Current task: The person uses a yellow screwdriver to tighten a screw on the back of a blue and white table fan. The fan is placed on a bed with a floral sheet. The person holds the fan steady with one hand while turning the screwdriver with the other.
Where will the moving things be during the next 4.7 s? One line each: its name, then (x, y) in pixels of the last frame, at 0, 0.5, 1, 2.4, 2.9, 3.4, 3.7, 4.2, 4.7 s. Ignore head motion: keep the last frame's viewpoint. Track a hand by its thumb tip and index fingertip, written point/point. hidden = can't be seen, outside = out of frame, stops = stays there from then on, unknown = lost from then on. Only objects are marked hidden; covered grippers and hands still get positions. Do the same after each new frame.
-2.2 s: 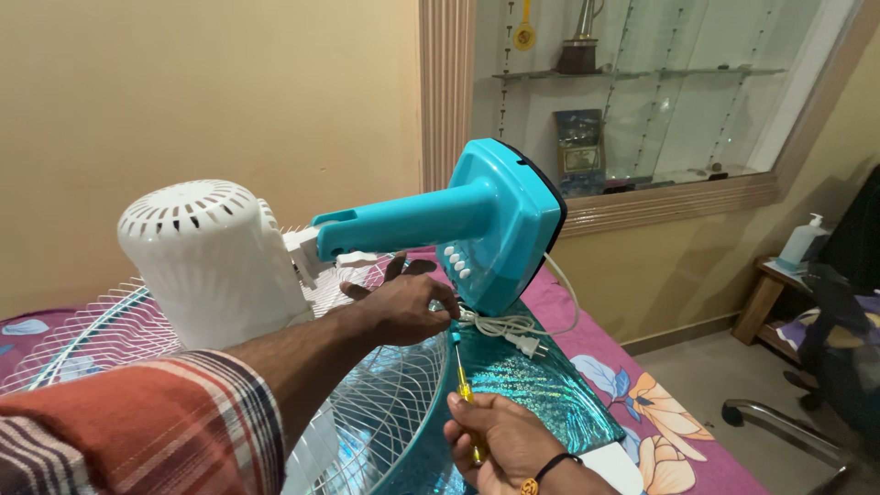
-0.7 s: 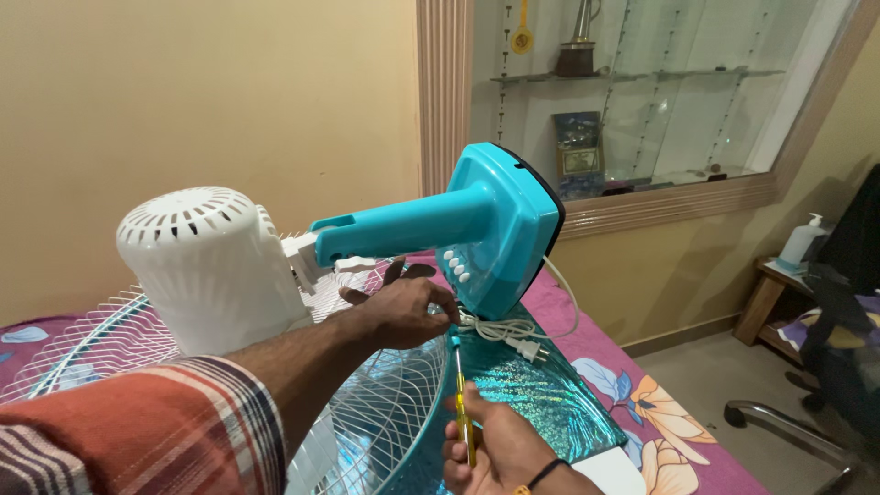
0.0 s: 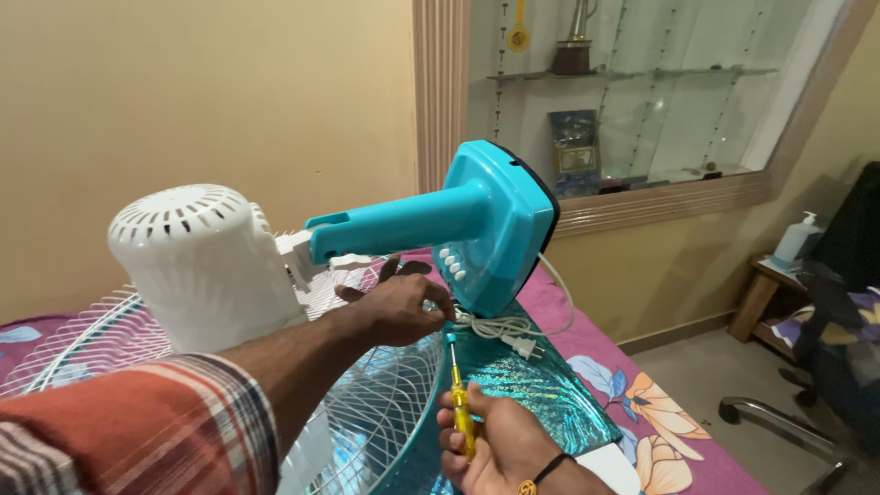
yellow screwdriver: (459, 397) (465, 397) (465, 394) (463, 384) (466, 402) (453, 402) (448, 395) (473, 394) (510, 387)
left hand: (437, 319)/(448, 319) (436, 321)/(449, 319) (441, 321)/(452, 320) (431, 320)/(445, 317) (434, 323)/(445, 320) (434, 324)/(445, 320) (434, 324)/(443, 318) (431, 322)/(442, 318) (433, 338)/(441, 294)
right hand: (462, 393)/(449, 404) (458, 397)/(464, 404) (450, 393)/(460, 397) (463, 391)/(453, 395) (473, 400)/(451, 406) (452, 400)/(444, 404) (445, 396)/(441, 400) (458, 399)/(475, 398) (488, 392)/(500, 402)

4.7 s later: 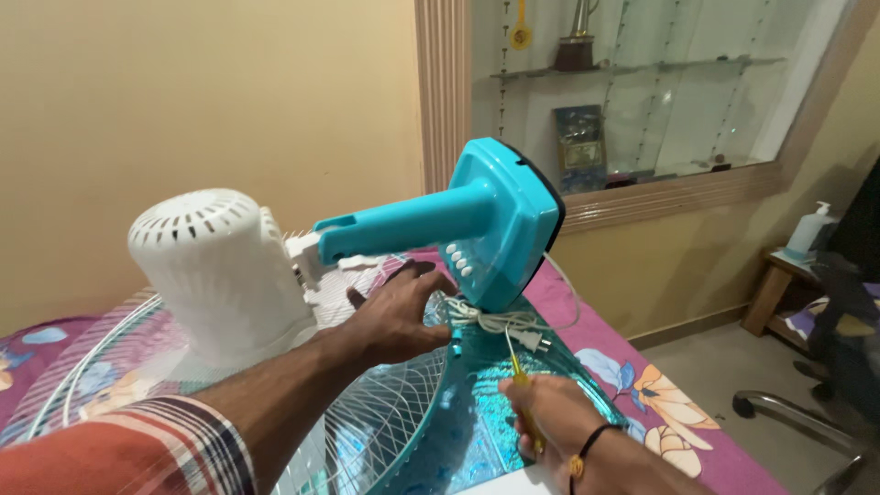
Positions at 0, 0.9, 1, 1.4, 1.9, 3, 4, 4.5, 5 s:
yellow screwdriver: (521, 381) (520, 358) (516, 349) (488, 348) (484, 348) (489, 412) (462, 433) (465, 424) (469, 415)
left hand: (444, 334)/(451, 291) (471, 446)/(449, 431) (471, 439)/(456, 442) (427, 399)/(456, 403) (423, 388)/(454, 377) (438, 356)/(448, 336) (451, 347)/(455, 342) (452, 340)/(455, 337) (455, 337)/(458, 333)
right hand: (500, 387)/(512, 396) (483, 365)/(491, 379) (482, 359)/(487, 369) (459, 359)/(461, 368) (456, 363)/(462, 368) (482, 417)/(470, 419) (464, 432)/(442, 434) (465, 424)/(451, 415) (470, 413)/(455, 408)

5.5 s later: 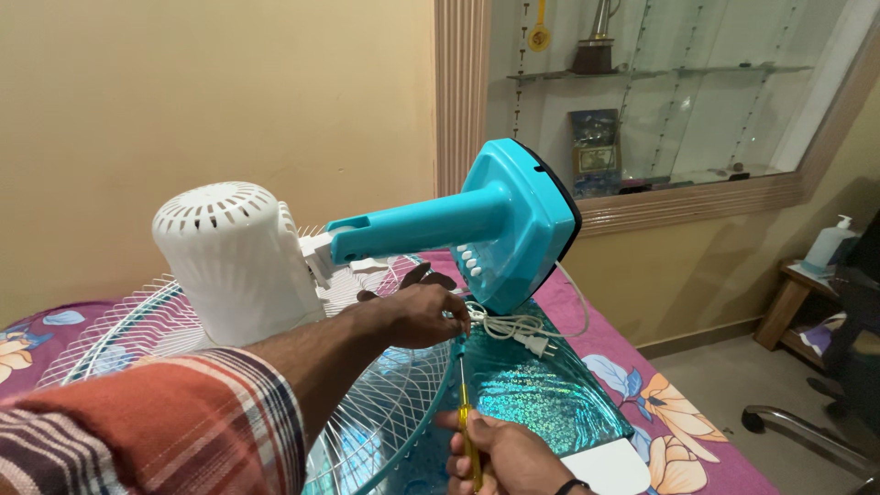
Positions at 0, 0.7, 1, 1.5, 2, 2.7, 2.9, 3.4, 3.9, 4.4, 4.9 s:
yellow screwdriver: (466, 417) (460, 410) (470, 413) (474, 411) (475, 401) (474, 407) (474, 404) (471, 398) (479, 396) (478, 403) (473, 401)
right hand: (475, 414)/(448, 423) (468, 414)/(447, 424) (467, 421)/(456, 426) (477, 406)/(462, 423) (462, 399)/(473, 417) (472, 408)/(471, 420) (461, 410)/(473, 420) (459, 394)/(466, 408) (484, 399)/(465, 409) (483, 402)/(464, 413) (478, 405)/(460, 413)

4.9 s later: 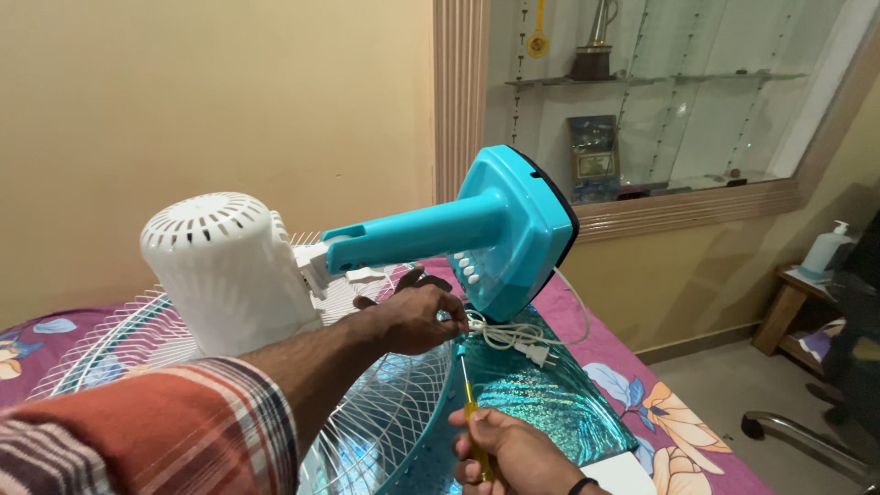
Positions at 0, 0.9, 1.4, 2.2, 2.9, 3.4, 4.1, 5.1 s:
yellow screwdriver: (472, 411) (472, 398) (476, 405) (475, 402) (480, 399) (474, 397) (483, 397) (469, 404)
right hand: (477, 416)/(458, 423) (461, 401)/(464, 411) (474, 406)/(457, 418) (468, 400)/(467, 412) (465, 400)/(475, 413) (466, 396)/(473, 406) (470, 400)/(482, 404) (469, 396)/(464, 401)

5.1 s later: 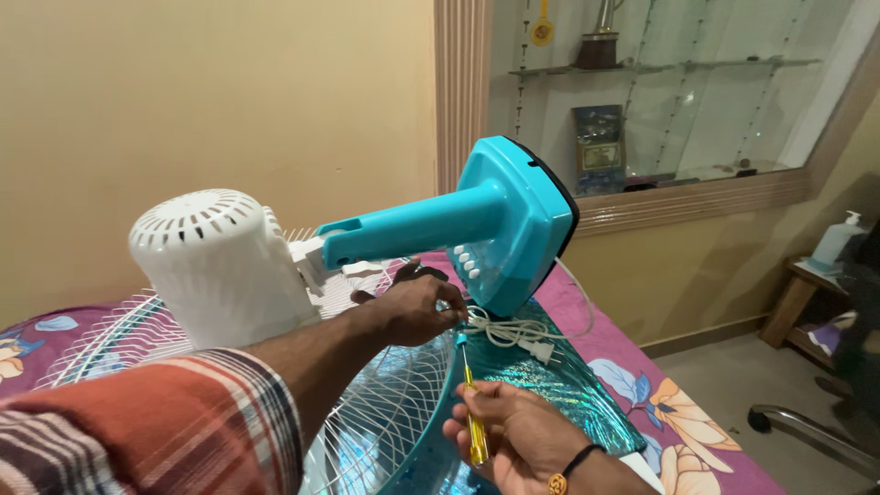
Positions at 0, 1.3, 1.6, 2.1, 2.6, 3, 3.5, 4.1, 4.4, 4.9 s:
yellow screwdriver: (472, 397) (470, 400) (473, 396) (476, 394) (476, 394) (479, 393) (497, 344) (490, 339) (488, 342) (486, 355)
left hand: (458, 317)/(462, 317) (457, 317)/(460, 316) (459, 320)/(461, 318) (462, 316)/(465, 316) (458, 309)/(461, 312) (456, 310)/(458, 311) (454, 326)/(456, 319) (451, 320)/(455, 313) (438, 324)/(457, 312) (452, 338)/(458, 307)
right hand: (472, 389)/(467, 394) (475, 394)/(455, 403) (464, 394)/(467, 402) (453, 380)/(462, 393) (470, 385)/(463, 389) (471, 393)/(482, 399) (473, 333)/(473, 345) (459, 337)/(462, 343) (458, 339)/(458, 344) (468, 345)/(466, 353)

